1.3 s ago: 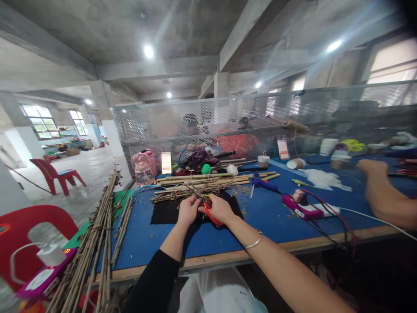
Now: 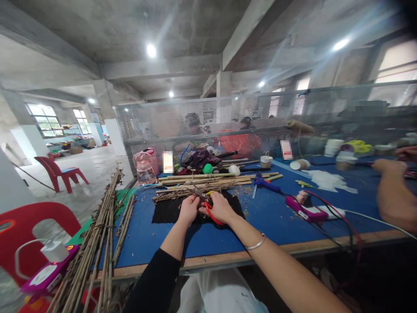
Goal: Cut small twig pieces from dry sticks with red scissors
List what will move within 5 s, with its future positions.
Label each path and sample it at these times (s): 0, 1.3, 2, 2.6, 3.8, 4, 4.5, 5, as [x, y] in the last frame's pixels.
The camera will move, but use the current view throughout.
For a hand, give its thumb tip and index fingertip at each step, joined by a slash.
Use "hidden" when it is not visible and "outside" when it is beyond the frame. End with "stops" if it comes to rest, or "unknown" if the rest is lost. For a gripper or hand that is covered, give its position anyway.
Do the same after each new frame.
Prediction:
left hand: [202, 196]/[204, 195] [202, 197]/[205, 197] [203, 198]/[206, 200] [202, 195]/[204, 198] [203, 196]/[204, 202] [205, 197]/[206, 204] [204, 197]/[205, 201] [202, 197]/[203, 198]

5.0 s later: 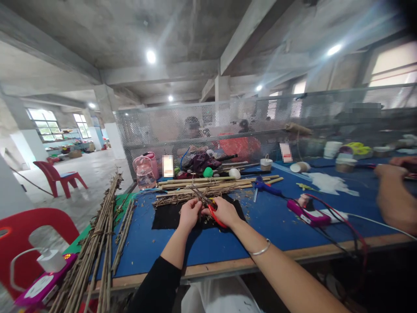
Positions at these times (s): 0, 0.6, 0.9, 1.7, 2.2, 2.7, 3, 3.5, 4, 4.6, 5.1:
left hand: [203, 202]/[204, 203] [204, 202]/[204, 202] [204, 202]/[204, 202] [205, 202]/[204, 204] [203, 202]/[203, 202] [198, 198]/[199, 199] stops

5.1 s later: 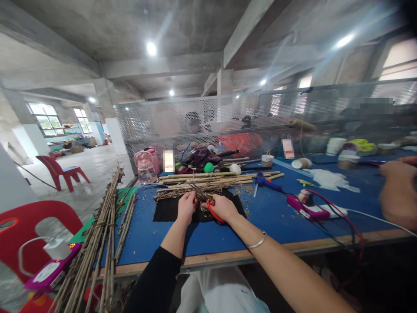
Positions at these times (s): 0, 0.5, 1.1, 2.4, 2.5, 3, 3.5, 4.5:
left hand: [197, 191]/[197, 195] [197, 194]/[197, 191] [205, 197]/[204, 194] [204, 197]/[201, 194] [204, 197]/[201, 195] [204, 198]/[200, 196] [203, 197]/[200, 194] [192, 192]/[196, 195]

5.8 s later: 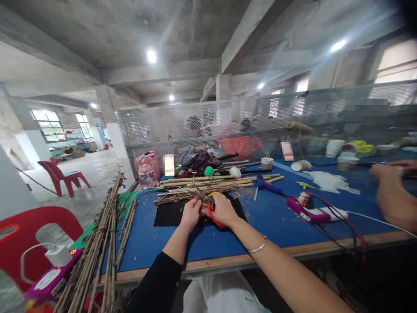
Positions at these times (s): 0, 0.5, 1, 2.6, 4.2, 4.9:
red-handled scissors: [208, 206] [208, 207] [208, 206] [208, 205] [228, 194] [232, 194]
thin dry twig: [196, 190] [195, 190] [196, 192] [196, 192] [180, 191] [194, 184]
left hand: [204, 199]/[205, 202] [203, 199]/[205, 203] [206, 202]/[208, 204] [204, 202]/[206, 205] [184, 197]/[187, 197] [194, 192]/[197, 197]
right hand: [203, 210]/[211, 200] [203, 208]/[212, 205] [204, 208]/[212, 202] [204, 210]/[212, 206] [223, 187]/[224, 198] [226, 185]/[226, 197]

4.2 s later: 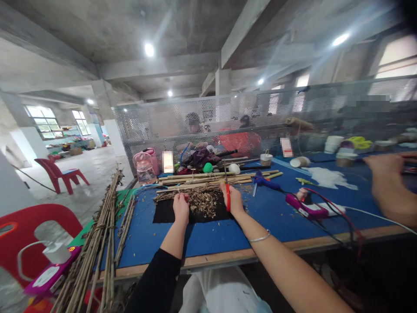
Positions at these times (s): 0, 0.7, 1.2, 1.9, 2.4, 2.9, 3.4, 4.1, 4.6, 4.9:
red-handled scissors: [227, 191] [231, 191] [228, 191] [227, 191] [227, 191] [225, 191] [211, 198] [208, 202] stops
thin dry twig: [179, 189] [193, 181] [194, 181] [204, 186] hidden hidden hidden hidden hidden hidden
left hand: [183, 194]/[186, 194] [193, 189]/[196, 194] [195, 190]/[198, 193] [206, 190]/[207, 195] [196, 206]/[195, 208] [193, 190]/[193, 197] [198, 190]/[201, 191] [202, 195]/[206, 192] [199, 195]/[205, 197] [203, 196]/[208, 198]
right hand: [222, 184]/[223, 195] [225, 182]/[225, 194] [222, 184]/[225, 196] [221, 184]/[224, 196] [220, 184]/[223, 196] [218, 186]/[222, 196] [205, 202]/[210, 197] [203, 207]/[207, 198] [203, 208]/[209, 203] [203, 207]/[209, 200]

